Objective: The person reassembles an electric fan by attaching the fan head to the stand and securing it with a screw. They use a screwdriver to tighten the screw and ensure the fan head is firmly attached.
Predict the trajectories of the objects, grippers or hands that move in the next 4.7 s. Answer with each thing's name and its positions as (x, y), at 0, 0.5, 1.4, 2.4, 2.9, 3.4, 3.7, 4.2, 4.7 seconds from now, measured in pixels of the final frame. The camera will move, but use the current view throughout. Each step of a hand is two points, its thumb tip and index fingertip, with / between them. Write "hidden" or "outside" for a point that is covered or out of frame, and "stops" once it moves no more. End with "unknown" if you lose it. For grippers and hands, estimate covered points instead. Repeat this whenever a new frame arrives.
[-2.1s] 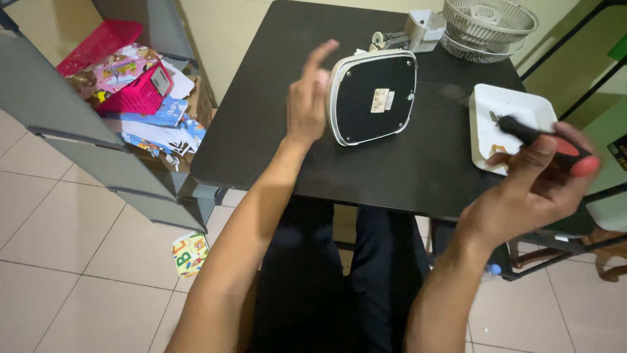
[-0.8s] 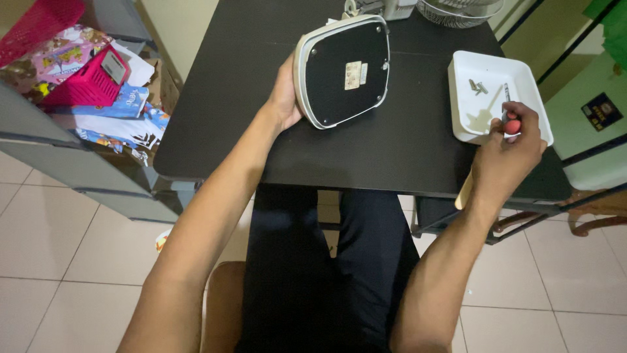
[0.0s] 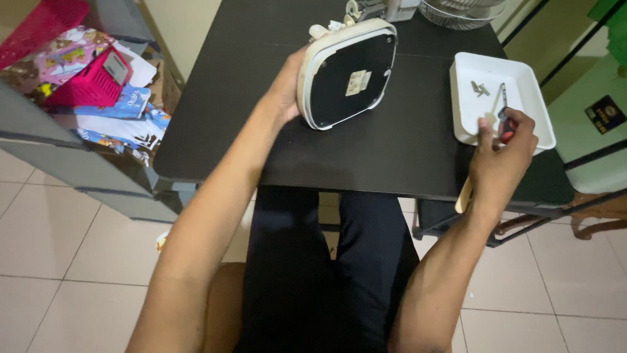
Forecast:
cream fan stand with base: (349, 74) (354, 75) (350, 72) (347, 67) (349, 65) (353, 66) (359, 72) (381, 78) (393, 78)
small wooden-handled brush: (463, 196) (463, 196) (463, 196) (391, 137) (395, 134) (407, 124) (419, 115) stops
left hand: (314, 42)/(340, 52) (314, 44)/(344, 53) (305, 46)/(338, 55) (314, 44)/(339, 52) (330, 50)/(344, 38) (334, 54)/(344, 38) (338, 75)/(343, 35) (357, 89)/(350, 48) (305, 30)/(317, 44)
right hand: (481, 123)/(508, 115) (455, 121)/(529, 110) (459, 184)/(463, 157) (386, 142)/(395, 127) (385, 145)/(387, 129) (388, 120)/(406, 102) (332, 119)/(396, 75) (355, 110)/(400, 83) (382, 112)/(411, 95)

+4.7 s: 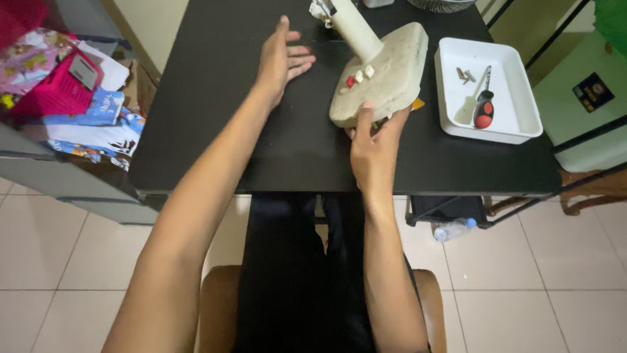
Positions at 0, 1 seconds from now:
cream fan stand with base: (377, 69) (364, 69)
left hand: (281, 19)/(297, 33) (325, 10)/(332, 6)

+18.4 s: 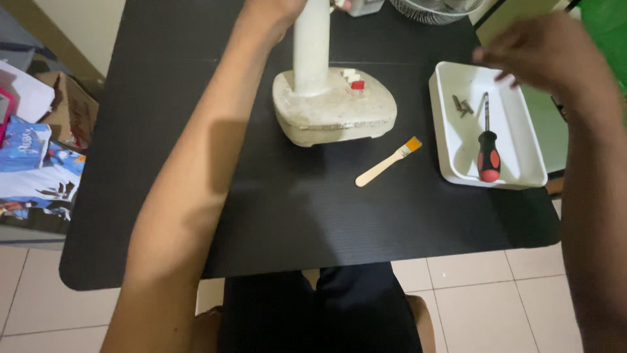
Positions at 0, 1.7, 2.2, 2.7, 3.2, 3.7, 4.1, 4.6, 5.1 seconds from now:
cream fan stand with base: (328, 93) hidden (326, 99) (319, 99) (319, 103) (317, 103) (311, 94) (315, 92) (321, 90)
metal screw: (467, 106) hidden hidden outside hidden hidden hidden hidden hidden
right hand: (481, 52)/(491, 50) (337, 4)/outside (323, 8)/(324, 8) (322, 18)/(322, 13) (322, 17)/outside (313, 21)/outside (303, 62)/outside (474, 140)/(519, 118) (479, 155)/(502, 126)

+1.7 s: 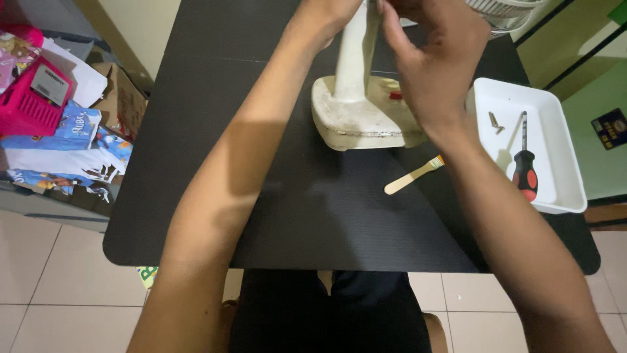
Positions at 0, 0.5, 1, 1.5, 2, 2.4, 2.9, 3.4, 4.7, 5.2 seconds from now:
cream fan stand with base: hidden (357, 101) (350, 101) (352, 105) (349, 104) (342, 95) (349, 93) (357, 92) (360, 96) (363, 94)
red and black screwdriver: (525, 167) (525, 167) (525, 167) (525, 167) (525, 167) (525, 167) (525, 167) (537, 158) outside outside
right hand: (388, 7)/(394, 0) (374, 11)/(377, 11) (371, 21)/(373, 16) (371, 20)/(371, 1) (361, 23)/outside (346, 63)/outside (512, 151)/(561, 131) (515, 167)/(542, 138) (470, 32)/outside outside

